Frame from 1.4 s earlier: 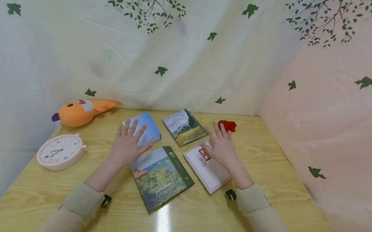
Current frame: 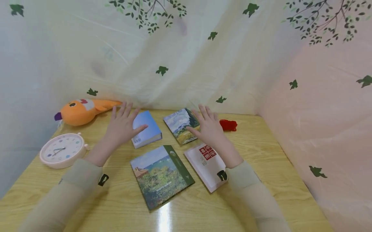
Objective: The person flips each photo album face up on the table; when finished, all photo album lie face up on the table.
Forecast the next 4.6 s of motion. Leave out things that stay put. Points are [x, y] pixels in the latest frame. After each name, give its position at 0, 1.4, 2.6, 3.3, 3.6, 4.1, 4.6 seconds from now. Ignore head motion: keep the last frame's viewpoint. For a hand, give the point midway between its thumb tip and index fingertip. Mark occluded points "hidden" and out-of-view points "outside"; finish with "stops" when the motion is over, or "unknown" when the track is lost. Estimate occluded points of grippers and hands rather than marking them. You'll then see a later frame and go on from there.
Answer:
blue Polaroid photo album: [144, 129] [145, 129] [146, 127] [149, 121] [148, 119] [146, 119] [140, 122]
left hand: [144, 117] [145, 122] [146, 119] [144, 110] [141, 106] [138, 106] [134, 111]
right hand: [191, 120] [157, 129] [157, 122] [155, 116] [153, 117] [150, 121] [147, 126]

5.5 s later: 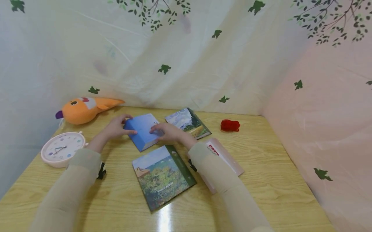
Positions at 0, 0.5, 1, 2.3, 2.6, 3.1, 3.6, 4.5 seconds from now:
left hand: [136, 124] [136, 125] [150, 123] unknown
right hand: [153, 136] [157, 132] [173, 126] [204, 130] [205, 129] [205, 126] [205, 124] [200, 118]

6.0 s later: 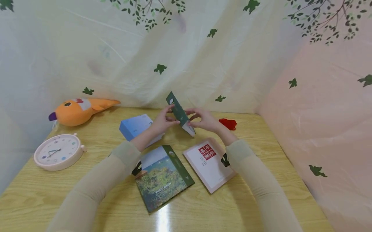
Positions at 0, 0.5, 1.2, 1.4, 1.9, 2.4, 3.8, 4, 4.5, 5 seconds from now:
wheat field painting photo album: [181, 115] [181, 126] stops
green coastal painting photo album: [162, 177] [162, 177] [162, 177] [162, 177] [162, 177] [162, 177] [162, 177] [162, 176] [165, 171] [170, 166]
left hand: [178, 113] [180, 120] [178, 131] [178, 131] [173, 132] [169, 139] [165, 154] [165, 153] [164, 149] [165, 145]
right hand: [187, 118] [186, 128] [194, 133] [194, 132] [193, 137] [185, 154] [181, 175] [181, 172] [181, 166] [180, 163]

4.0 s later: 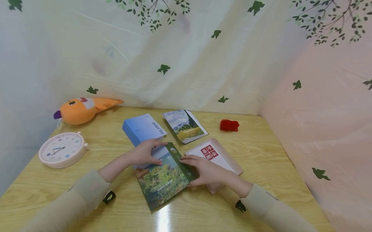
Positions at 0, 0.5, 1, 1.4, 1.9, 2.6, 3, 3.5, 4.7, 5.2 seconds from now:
green coastal painting photo album: [164, 176] [167, 171] [172, 166] [176, 160] [175, 158] [166, 162] [163, 167] [163, 173] [160, 177] [163, 177]
left hand: [167, 153] [167, 149] [168, 145] [168, 143] [167, 142] [158, 145] [152, 149] [147, 155] [143, 166] [148, 163]
right hand: [183, 173] [183, 166] [183, 163] [183, 161] [181, 165] [175, 171] [173, 179] [171, 183] [169, 184] [178, 178]

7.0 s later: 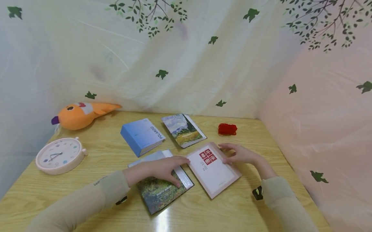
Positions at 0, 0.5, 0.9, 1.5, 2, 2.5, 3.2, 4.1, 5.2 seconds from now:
pink photo album with red characters: [213, 169] [214, 169] [215, 168] [215, 164] [211, 164] [203, 165] [189, 174] [198, 168] [209, 166]
right hand: [221, 153] [222, 150] [223, 149] [224, 144] [218, 145] [208, 150] [194, 179] [201, 176] [210, 176]

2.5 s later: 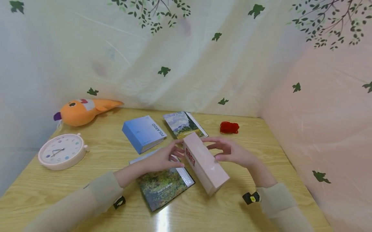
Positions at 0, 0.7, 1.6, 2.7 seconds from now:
pink photo album with red characters: [205, 164] [191, 172] [200, 166] [211, 165]
left hand: [185, 151] [178, 152] [185, 148] [190, 157]
right hand: [210, 149] [196, 178] [202, 175] [211, 174]

